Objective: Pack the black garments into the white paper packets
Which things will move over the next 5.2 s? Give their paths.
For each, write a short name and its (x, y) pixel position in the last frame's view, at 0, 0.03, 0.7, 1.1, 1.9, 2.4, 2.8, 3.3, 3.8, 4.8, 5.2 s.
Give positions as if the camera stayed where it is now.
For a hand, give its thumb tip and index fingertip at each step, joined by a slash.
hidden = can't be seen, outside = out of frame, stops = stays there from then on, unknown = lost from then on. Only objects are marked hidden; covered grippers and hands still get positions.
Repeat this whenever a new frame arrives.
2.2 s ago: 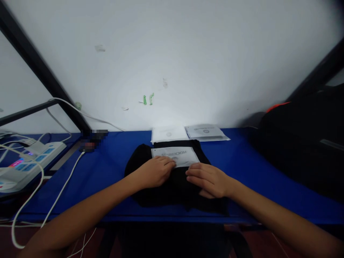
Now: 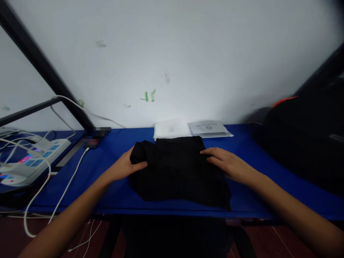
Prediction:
white translucent packet: (210, 129) (210, 129) (210, 129) (210, 129) (210, 129) (210, 129) (210, 129) (210, 129) (208, 125) (176, 149) (178, 145)
left hand: (145, 161)/(146, 150) (143, 161)/(144, 150) (143, 149)/(140, 142) (147, 144)/(150, 136) (155, 138)/(154, 139) (158, 155)/(156, 154) (148, 184)/(147, 182) (164, 176)/(163, 158) (163, 187)/(164, 160) (160, 169)/(158, 141) (163, 135)/(160, 132)
right hand: (213, 161)/(205, 162) (214, 162)/(205, 163) (207, 163)/(207, 158) (208, 156)/(200, 146) (199, 140)/(200, 137) (192, 158)/(193, 154) (212, 189)/(211, 189) (211, 138)/(204, 131) (217, 129)/(214, 124) (205, 154)/(201, 153) (204, 141)/(201, 140)

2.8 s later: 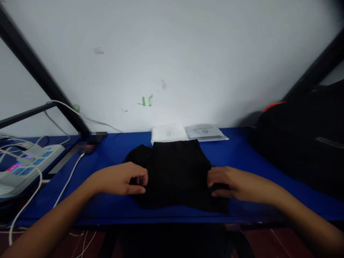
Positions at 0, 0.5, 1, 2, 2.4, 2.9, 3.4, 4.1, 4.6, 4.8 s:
white translucent packet: (206, 133) (206, 133) (204, 129) (174, 154) (176, 151) (164, 153) (173, 157) (176, 162) (176, 157) (174, 154)
left hand: (146, 190)/(145, 188) (162, 181)/(161, 163) (162, 194)/(162, 165) (158, 175)/(156, 145) (161, 140)/(158, 137) (184, 161)/(181, 160) (157, 159)/(161, 161) (166, 178)/(162, 175) (170, 166)/(169, 165) (160, 169)/(171, 157)
right hand: (211, 194)/(210, 194) (208, 142)/(201, 134) (214, 133)/(211, 128) (203, 159)/(199, 157) (201, 146)/(198, 145) (185, 160)/(183, 160) (200, 164)/(206, 173) (209, 168)/(205, 171) (183, 167)/(173, 160) (181, 167)/(172, 163)

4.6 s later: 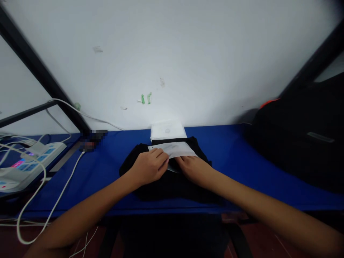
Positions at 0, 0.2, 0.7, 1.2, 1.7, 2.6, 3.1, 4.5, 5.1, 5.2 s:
white translucent packet: (173, 151) (171, 149) (171, 131) stops
small black garment: (174, 164) (171, 164) (173, 160) (179, 154) (174, 153) stops
left hand: (167, 160)/(167, 160) (159, 163)/(169, 152) (160, 131)/(163, 128) (178, 171)/(181, 146) (149, 165)/(151, 156) (156, 160)/(162, 159) (154, 140)/(155, 138) (156, 170)/(154, 166) (174, 180)/(170, 150) (174, 180)/(166, 148)
right hand: (181, 162)/(171, 155) (178, 161)/(170, 158) (185, 169)/(171, 168) (195, 159)/(182, 155) (210, 161)/(204, 165) (202, 154)/(198, 154) (190, 134)/(187, 131) (208, 197)/(213, 205) (182, 186)/(177, 156) (177, 188)/(173, 152)

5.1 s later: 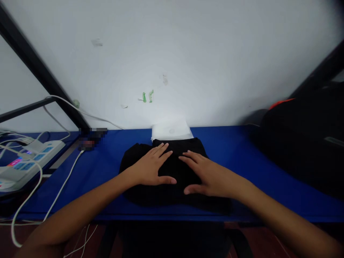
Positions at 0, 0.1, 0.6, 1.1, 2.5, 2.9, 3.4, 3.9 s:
left hand: (176, 185)/(171, 153) (176, 185)/(168, 150) (174, 170)/(168, 149) (174, 173)/(169, 150) (173, 169)/(169, 150) (172, 169)/(169, 151) (173, 206)/(177, 191) (166, 195)/(175, 191)
right hand: (184, 193)/(179, 159) (179, 195)/(175, 154) (172, 171)/(174, 149) (173, 175)/(174, 149) (176, 170)/(176, 150) unknown

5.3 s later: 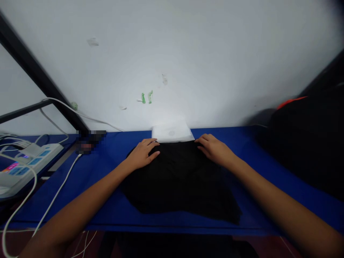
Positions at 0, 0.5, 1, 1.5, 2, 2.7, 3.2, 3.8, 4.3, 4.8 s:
left hand: (159, 152)/(161, 145) (157, 153)/(162, 147) (154, 161)/(153, 164) (140, 154)/(138, 147) (135, 165)/(137, 164) (131, 157)/(126, 154) (130, 141)/(126, 128) (148, 151)/(151, 146) (151, 165)/(138, 166) (136, 138)/(132, 133)
right hand: (200, 146)/(194, 144) (201, 148)/(198, 147) (211, 162)/(210, 164) (203, 171)/(213, 173) (200, 170)/(212, 174) (195, 165)/(195, 165) (192, 178)/(184, 168) (191, 177)/(184, 168) (190, 178)/(184, 167) (189, 188)/(178, 170)

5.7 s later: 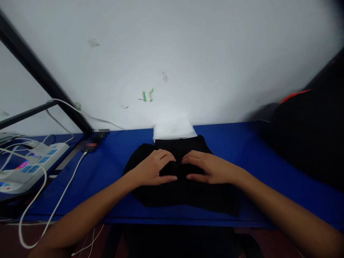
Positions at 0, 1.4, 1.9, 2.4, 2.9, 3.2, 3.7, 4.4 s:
white translucent packet: (174, 130) (181, 136) (177, 146) (184, 152) (186, 154) (186, 156) (177, 149) (195, 132)
small black garment: (179, 158) (180, 154) (183, 160) (185, 169) hidden hidden hidden hidden
left hand: (175, 178)/(177, 162) (164, 142)/(172, 136) (169, 169)/(185, 152) (174, 174)/(187, 163) (172, 168)/(175, 174) (173, 168)/(174, 176) (155, 147)/(154, 155) (166, 159)/(169, 156)
right hand: (189, 178)/(180, 166) (199, 166)/(181, 156) (189, 168)/(179, 155) (182, 163)/(177, 159) (176, 174)/(172, 168) (180, 171)/(174, 172) (208, 139)/(202, 138) (216, 135)/(203, 124)

